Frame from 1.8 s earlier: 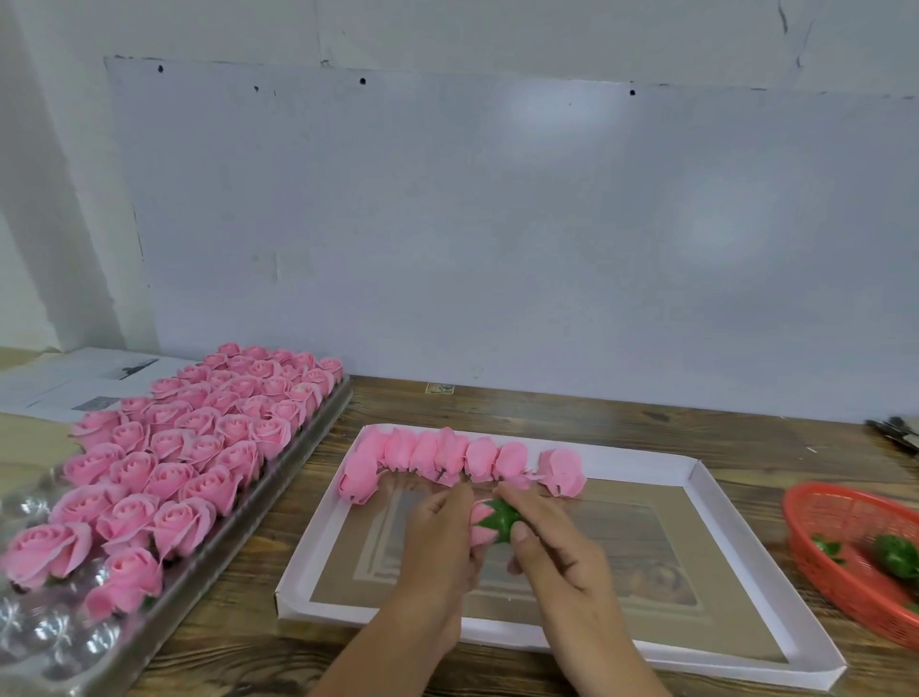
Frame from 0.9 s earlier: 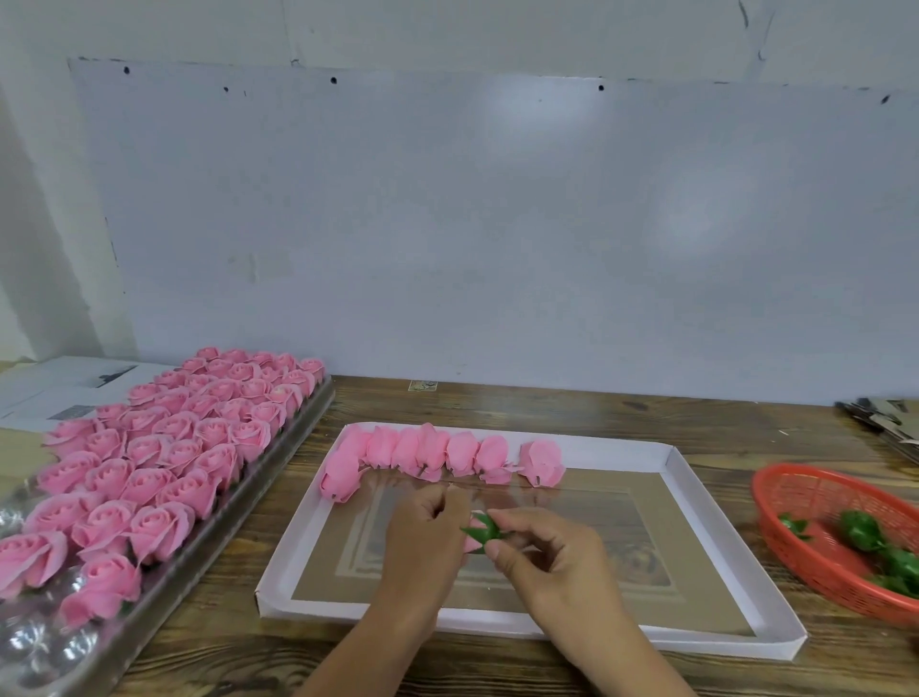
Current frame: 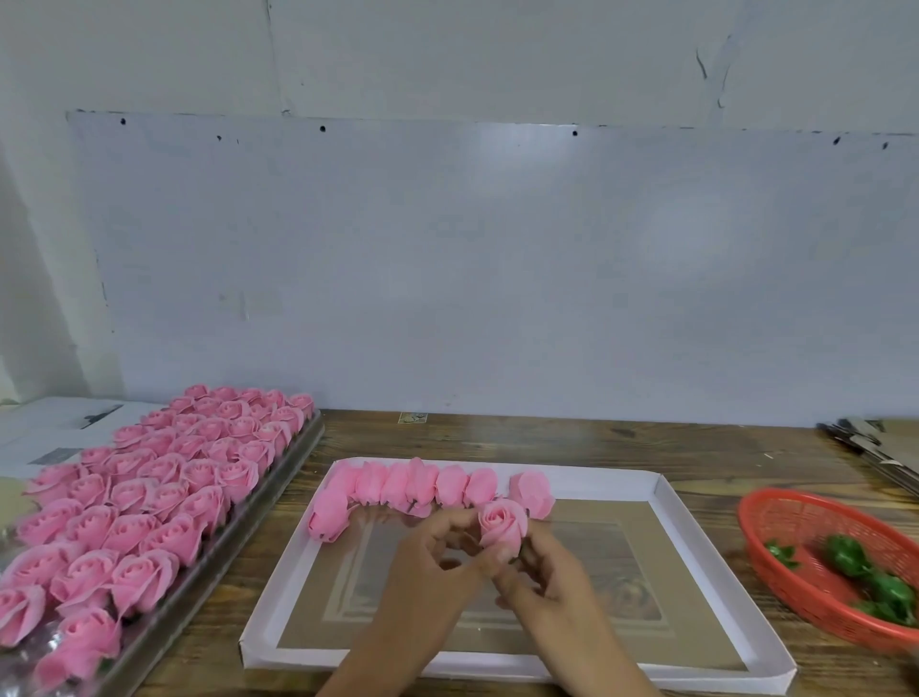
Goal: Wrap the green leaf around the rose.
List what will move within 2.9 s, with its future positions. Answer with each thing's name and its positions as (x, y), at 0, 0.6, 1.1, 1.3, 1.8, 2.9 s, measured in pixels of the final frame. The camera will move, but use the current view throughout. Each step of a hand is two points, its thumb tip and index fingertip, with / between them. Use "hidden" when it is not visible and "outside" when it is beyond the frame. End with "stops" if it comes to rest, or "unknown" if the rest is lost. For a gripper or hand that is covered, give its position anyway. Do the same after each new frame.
pink rose: (503, 525) (496, 561) (501, 560) (507, 566) (493, 560) (478, 572)
green leaf calyx: (495, 580) (503, 600) (508, 594) hidden hidden hidden
left hand: (516, 553)/(502, 522) (521, 545)/(515, 524) (516, 534)/(524, 516) (504, 521)/(532, 527) (528, 549)/(518, 498) (522, 556)/(535, 547)
right hand: (484, 561)/(483, 518) (466, 601)/(453, 560) (468, 592)/(466, 561) (470, 593)/(471, 563) (470, 596)/(463, 566) (470, 610)/(457, 572)

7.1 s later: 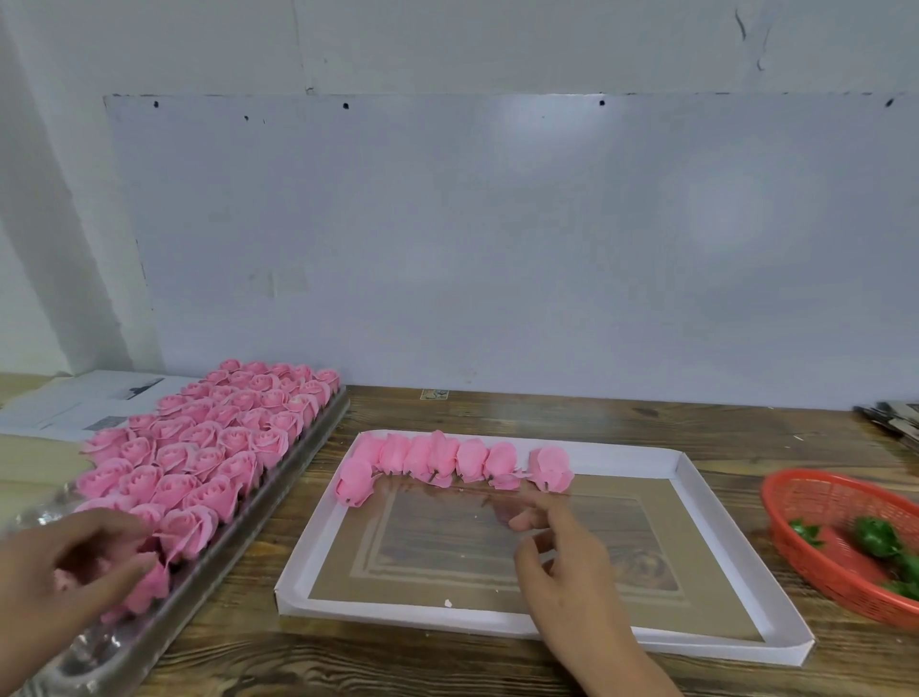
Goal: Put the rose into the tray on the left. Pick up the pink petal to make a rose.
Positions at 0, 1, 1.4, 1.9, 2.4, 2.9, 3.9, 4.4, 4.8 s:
pink rose with loose petals: (549, 469) (548, 468) (540, 459) (564, 448) (492, 487) (481, 524) (495, 542) (489, 530) (495, 531)
left hand: (143, 598)/(134, 558) (455, 669)/(440, 660) (454, 657)/(442, 657) (475, 639)/(468, 614) (540, 487)/(537, 489) (528, 514)/(517, 513) (467, 487)/(496, 505) (468, 496)/(491, 514) (475, 483)/(501, 504)
right hand: (525, 541)/(501, 505) (547, 479)/(570, 470) (535, 470)/(554, 464) (562, 454)/(569, 475) (504, 495)/(467, 489) (487, 544)/(450, 522) (483, 544)/(479, 514) (494, 544)/(483, 498) (498, 531)/(494, 509)

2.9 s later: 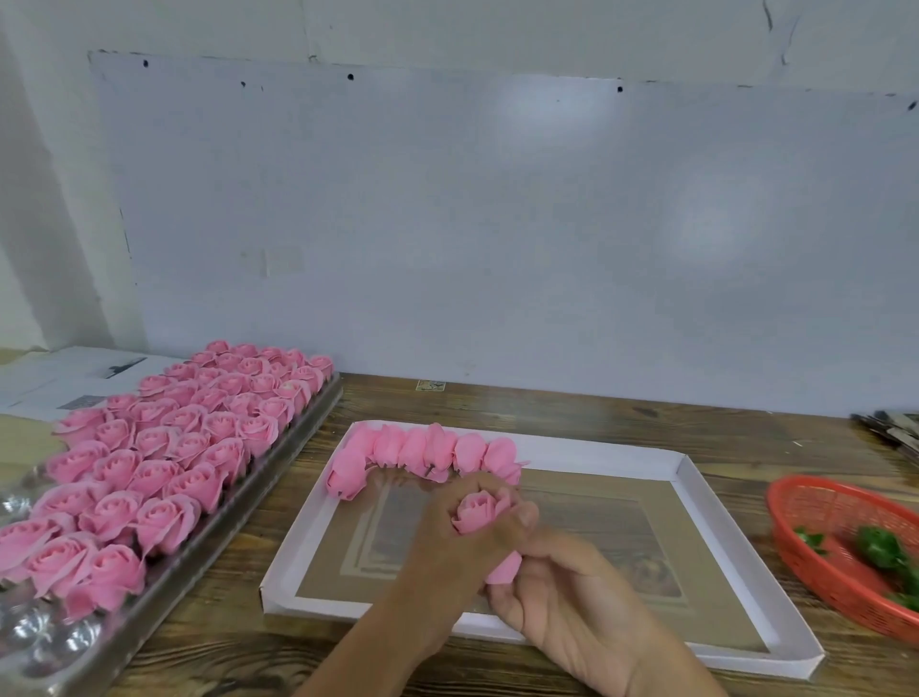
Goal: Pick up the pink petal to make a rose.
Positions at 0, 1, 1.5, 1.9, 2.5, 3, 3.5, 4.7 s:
pink rose with loose petals: (487, 526) (499, 544) (492, 531) (498, 533) (492, 525) (498, 504) (482, 516) (483, 562)
left hand: (539, 518)/(525, 515) (469, 485)/(499, 505) (470, 494)/(494, 514) (479, 481)/(504, 504) (518, 484)/(508, 486) (548, 544)/(538, 496) (542, 539)/(540, 511) (459, 481)/(472, 534)
right hand: (495, 549)/(452, 522) (485, 545)/(482, 515) (497, 546)/(487, 498) (501, 532)/(499, 509) (499, 525)/(490, 508) (510, 516)/(473, 495) (516, 558)/(486, 504) (486, 516)/(474, 541)

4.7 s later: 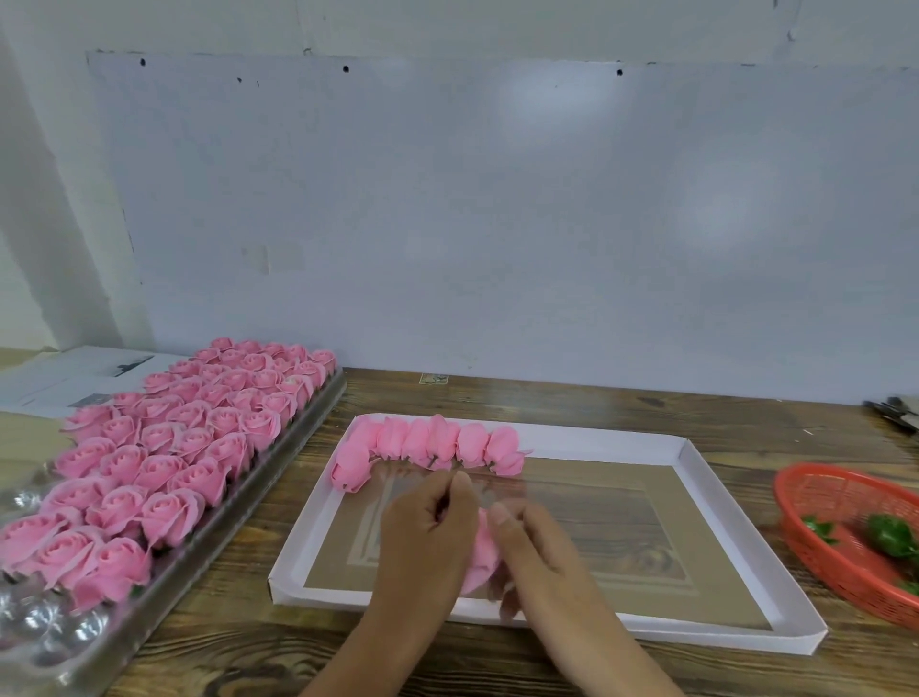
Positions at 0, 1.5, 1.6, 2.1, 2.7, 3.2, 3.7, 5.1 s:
pink rose with loose petals: (481, 552) (502, 527) (505, 533) (502, 549) (501, 558) (496, 545) (478, 514) (477, 539)
left hand: (458, 472)/(471, 524) (474, 476)/(503, 513) (475, 479)/(504, 516) (475, 486)/(479, 541) (493, 494)/(505, 533) (467, 489)/(483, 530) (499, 470)/(497, 481) (472, 460)/(509, 511)
right hand: (483, 506)/(473, 532) (490, 538)/(478, 493) (492, 528)/(480, 495) (498, 507)/(483, 544) (498, 507)/(478, 554) (492, 506)/(484, 544) (485, 520)/(470, 500) (463, 541)/(456, 541)

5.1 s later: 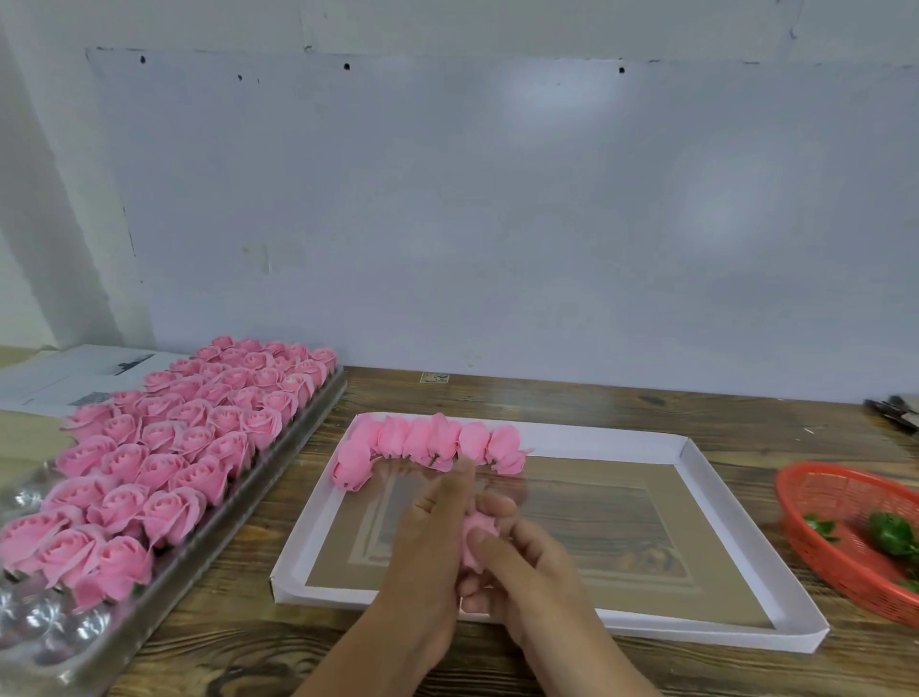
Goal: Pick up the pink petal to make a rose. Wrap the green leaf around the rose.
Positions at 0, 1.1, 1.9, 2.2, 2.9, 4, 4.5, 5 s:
left hand: (474, 459)/(511, 510) (443, 468)/(436, 518) stops
right hand: (466, 540)/(459, 540) (540, 482)/(514, 517) unknown

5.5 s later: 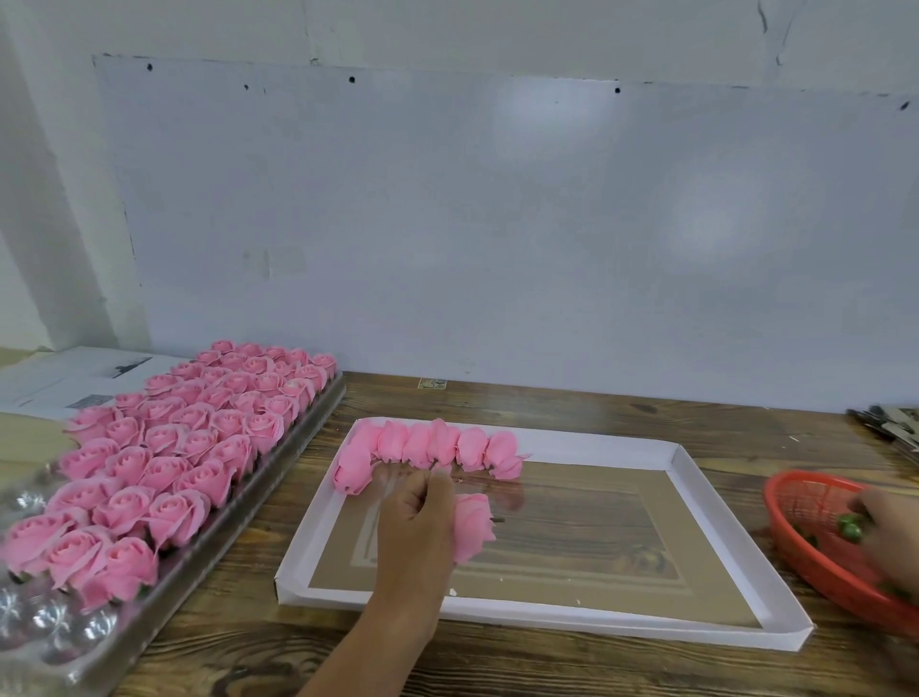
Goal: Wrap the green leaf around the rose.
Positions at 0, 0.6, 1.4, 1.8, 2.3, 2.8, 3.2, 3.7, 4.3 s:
green leaf calyx: hidden hidden hidden hidden (530, 486) (490, 516) stops

